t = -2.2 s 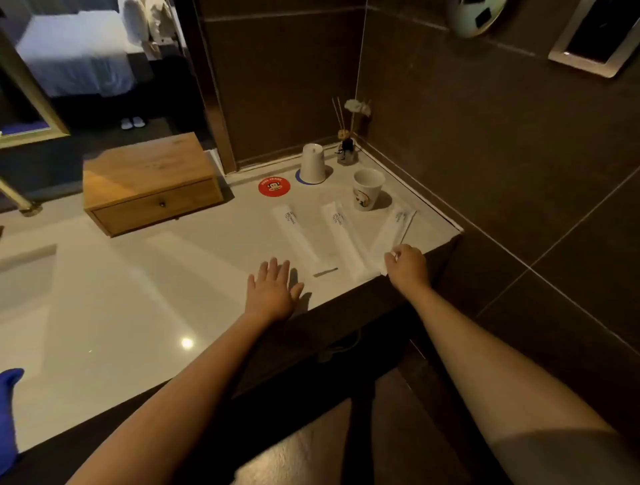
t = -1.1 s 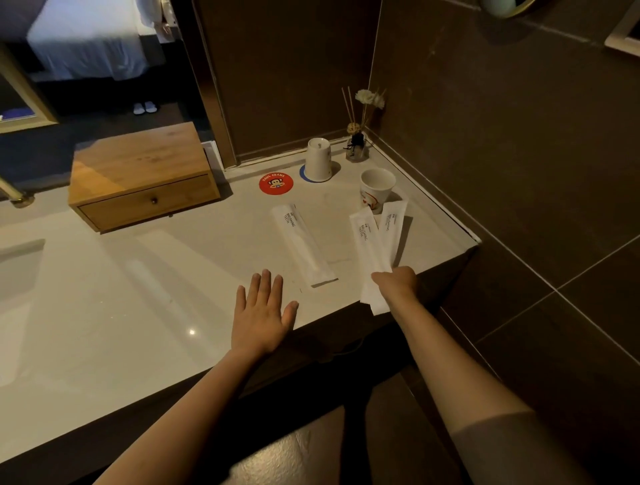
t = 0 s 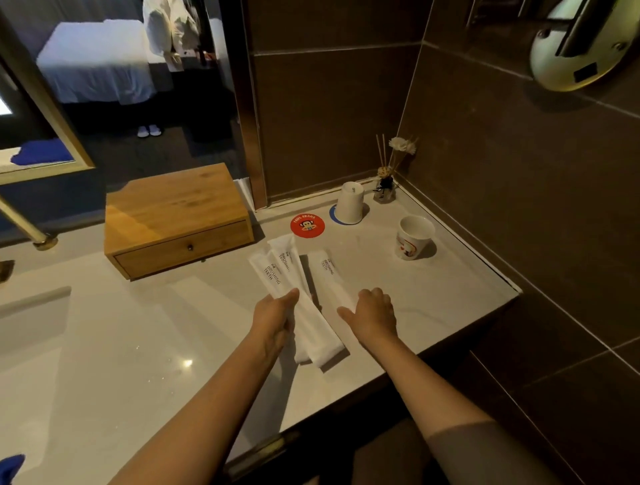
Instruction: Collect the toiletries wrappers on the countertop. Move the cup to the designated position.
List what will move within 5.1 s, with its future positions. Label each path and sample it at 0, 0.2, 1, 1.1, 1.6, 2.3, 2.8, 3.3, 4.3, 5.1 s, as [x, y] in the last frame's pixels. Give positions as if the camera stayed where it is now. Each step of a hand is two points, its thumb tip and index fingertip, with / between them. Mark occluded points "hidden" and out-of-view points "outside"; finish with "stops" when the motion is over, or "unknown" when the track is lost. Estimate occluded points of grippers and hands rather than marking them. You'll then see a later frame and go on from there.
white toiletry wrapper: [337, 288] [340, 291] [330, 276] [334, 272] [342, 258] [316, 250] [266, 252] [260, 253] [254, 254] [227, 260]
white toiletry wrapper: [297, 308] [288, 302] [311, 274] [315, 270] [328, 258] [302, 255] [249, 262] [243, 263] [237, 264] [209, 272]
white toiletry wrapper: [297, 285] [290, 278] [323, 273] [327, 270] [335, 259] [311, 252] [261, 254] [256, 256] [250, 257] [222, 263]
white paper cup with cartoon print: [413, 237] [413, 237] [413, 237] [413, 237] [414, 236] [356, 221] [314, 211] [305, 214] [310, 213] [308, 208]
left hand: [299, 295]/[295, 286] [292, 288]/[288, 279] [329, 269]/[321, 263] [332, 270]/[325, 263] [342, 254]/[327, 250] [316, 244]/[304, 238] [265, 246]/[249, 244] [258, 247]/[243, 246] [252, 250]/[237, 248] [223, 254]/[206, 252]
right hand: [340, 306]/[359, 300] [335, 311]/[353, 298] [330, 282]/[336, 277] [341, 276]/[347, 274] [394, 248]/[424, 233] [352, 230]/[357, 220] [308, 214]/[319, 195] [296, 220]/[305, 191] [303, 223]/[315, 205] [297, 208]/[303, 183]

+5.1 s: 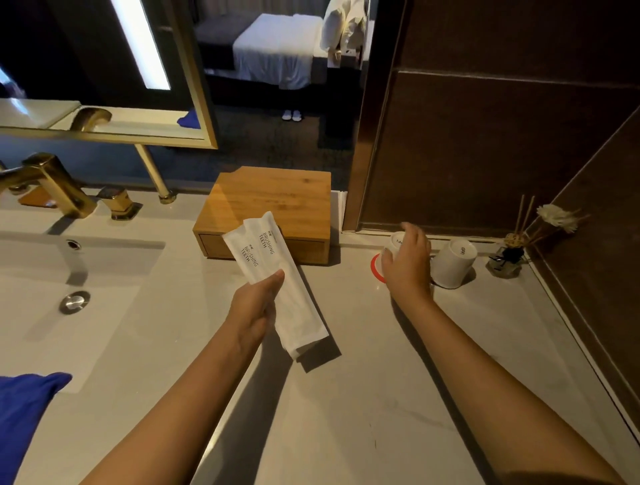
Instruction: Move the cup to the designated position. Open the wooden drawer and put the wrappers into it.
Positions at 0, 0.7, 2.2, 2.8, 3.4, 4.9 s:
white toiletry wrapper: [287, 281] [179, 296] [180, 307] [156, 275] [103, 294] [261, 244]
white toiletry wrapper: [265, 286] [164, 310] [167, 320] [149, 293] [97, 307] [177, 284]
white toiletry wrapper: [281, 281] [182, 297] [184, 306] [160, 281] [108, 298] [181, 260]
wooden drawer with metal knob: [285, 250] [261, 250] [260, 268] [259, 296] [255, 309] [258, 312]
left hand: [285, 274]/[272, 263] [188, 292]/[182, 285] [188, 296]/[174, 288] [167, 266]/[156, 263] [116, 282]/[102, 278] [177, 258]/[175, 254]
right hand: [383, 250]/[402, 224] [258, 251]/[250, 255] [280, 263]/[282, 265] [274, 298]/[275, 296] [275, 315]/[276, 311] [279, 250]/[275, 244]

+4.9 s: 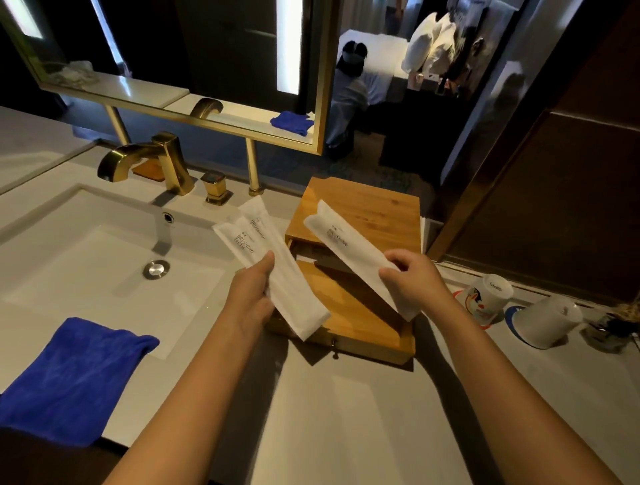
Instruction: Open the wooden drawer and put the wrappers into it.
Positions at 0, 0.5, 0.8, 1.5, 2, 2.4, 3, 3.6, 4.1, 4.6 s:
white toiletry wrapper: [362, 259] [343, 279] [345, 278] [347, 278] stops
white toiletry wrapper: [272, 279] [257, 273] [254, 270] [263, 268] [261, 270] [271, 271] [292, 275] [255, 271] [256, 272] [265, 273]
white toiletry wrapper: [280, 257] [265, 249] [264, 245] [281, 241] [280, 245] [292, 244] [323, 241] [346, 283] [346, 291] [348, 292]
left hand: [277, 255]/[276, 251] [264, 250]/[255, 247] [262, 246]/[251, 242] [270, 243]/[260, 239] [267, 247]/[256, 243] [278, 247]/[270, 242] [300, 255]/[297, 244] [253, 246]/[254, 244] [255, 247]/[253, 246] [264, 248]/[262, 247]
right hand: [375, 268]/[373, 262] [362, 283]/[356, 278] [361, 285]/[356, 269] [344, 298]/[334, 274] [348, 301]/[334, 281] [345, 293]/[333, 278] [333, 261]/[326, 266] [360, 281]/[352, 281] [365, 283]/[357, 286] [361, 286]/[363, 280]

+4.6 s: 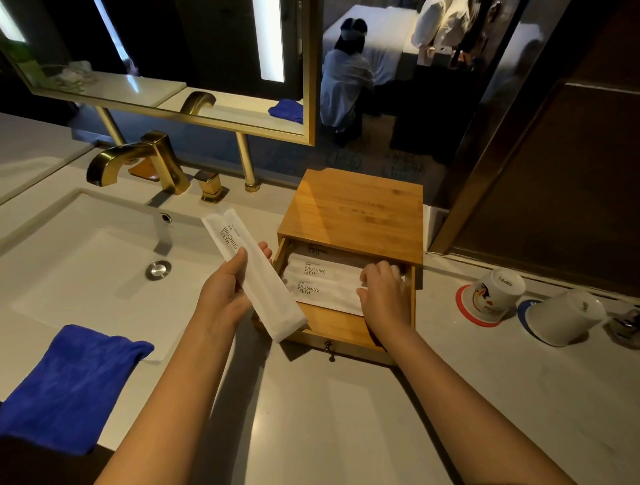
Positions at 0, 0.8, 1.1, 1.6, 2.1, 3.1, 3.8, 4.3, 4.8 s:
white toiletry wrapper: [255, 275] [300, 266] [307, 254] [354, 295] [332, 321] stops
white toiletry wrapper: [338, 295] [328, 296] [323, 297] [323, 297] [323, 297] [323, 297] [323, 297] [323, 297] hidden
wooden drawer with metal knob: [333, 325] [333, 325] [333, 325] [333, 325] [333, 325] [330, 333] [328, 332] [333, 300] [340, 278]
left hand: [252, 249]/[250, 248] [302, 247]/[298, 241] [302, 241]/[306, 239] [275, 268]/[290, 273] [274, 267]/[289, 270] [311, 225]/[305, 213] [330, 222]/[322, 199] stops
right hand: [358, 284]/[361, 278] [318, 273]/[313, 272] [326, 265]/[321, 259] [369, 294]/[364, 291] [352, 322]/[352, 333] [341, 318]/[343, 325] [347, 334]/[345, 331] [353, 300]/[352, 295] [345, 285]/[346, 290]

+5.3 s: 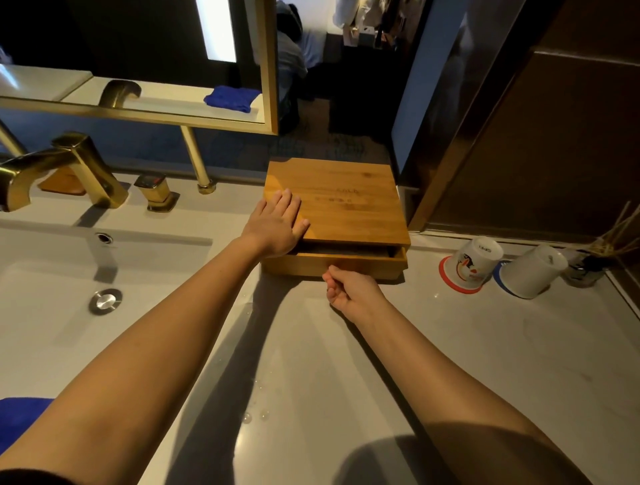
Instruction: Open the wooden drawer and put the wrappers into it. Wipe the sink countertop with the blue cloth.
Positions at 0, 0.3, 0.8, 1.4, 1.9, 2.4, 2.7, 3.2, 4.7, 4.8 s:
blue cloth: [18, 416] [18, 416] [18, 416] [18, 416] [37, 441] [75, 417] [132, 395] [235, 371] [337, 359] [335, 347]
left hand: [307, 219]/[296, 193] [306, 219]/[297, 193] [310, 220]/[298, 193] [237, 300]/[217, 263] [72, 472]/[10, 463] [50, 472]/[46, 483] [91, 459]/[96, 458] [231, 399]/[235, 378] [131, 413]/[129, 376] [131, 413]/[128, 374]
right hand: [325, 271]/[325, 273] [330, 253]/[327, 261] [327, 254]/[333, 257] [328, 260]/[329, 260] [302, 404]/[298, 368] [306, 405]/[300, 364] [305, 404]/[300, 365] [269, 376]/[245, 375] [279, 384]/[295, 336] [279, 364]/[302, 321]

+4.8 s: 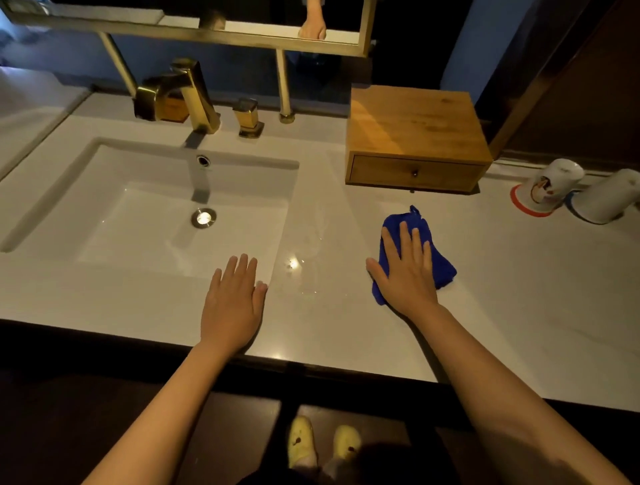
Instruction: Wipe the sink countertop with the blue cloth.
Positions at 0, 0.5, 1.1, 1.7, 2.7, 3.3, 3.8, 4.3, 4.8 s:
blue cloth: [412, 255] [384, 231] [330, 217] [304, 252] [397, 276] [330, 287] [298, 278] [317, 242] [364, 281]
left hand: [260, 283]/[251, 258] [260, 283]/[240, 254] [259, 281]/[240, 254] [236, 287]/[206, 265] [233, 294]/[203, 272] [225, 294]/[207, 267] [194, 295]/[174, 267] stops
right hand: [371, 259]/[389, 227] [348, 222]/[369, 198] [292, 209]/[305, 184] [281, 263]/[267, 244] [358, 281]/[366, 249] [272, 278]/[303, 253] [240, 275]/[252, 289] [301, 233]/[298, 227] [309, 288]/[326, 263]

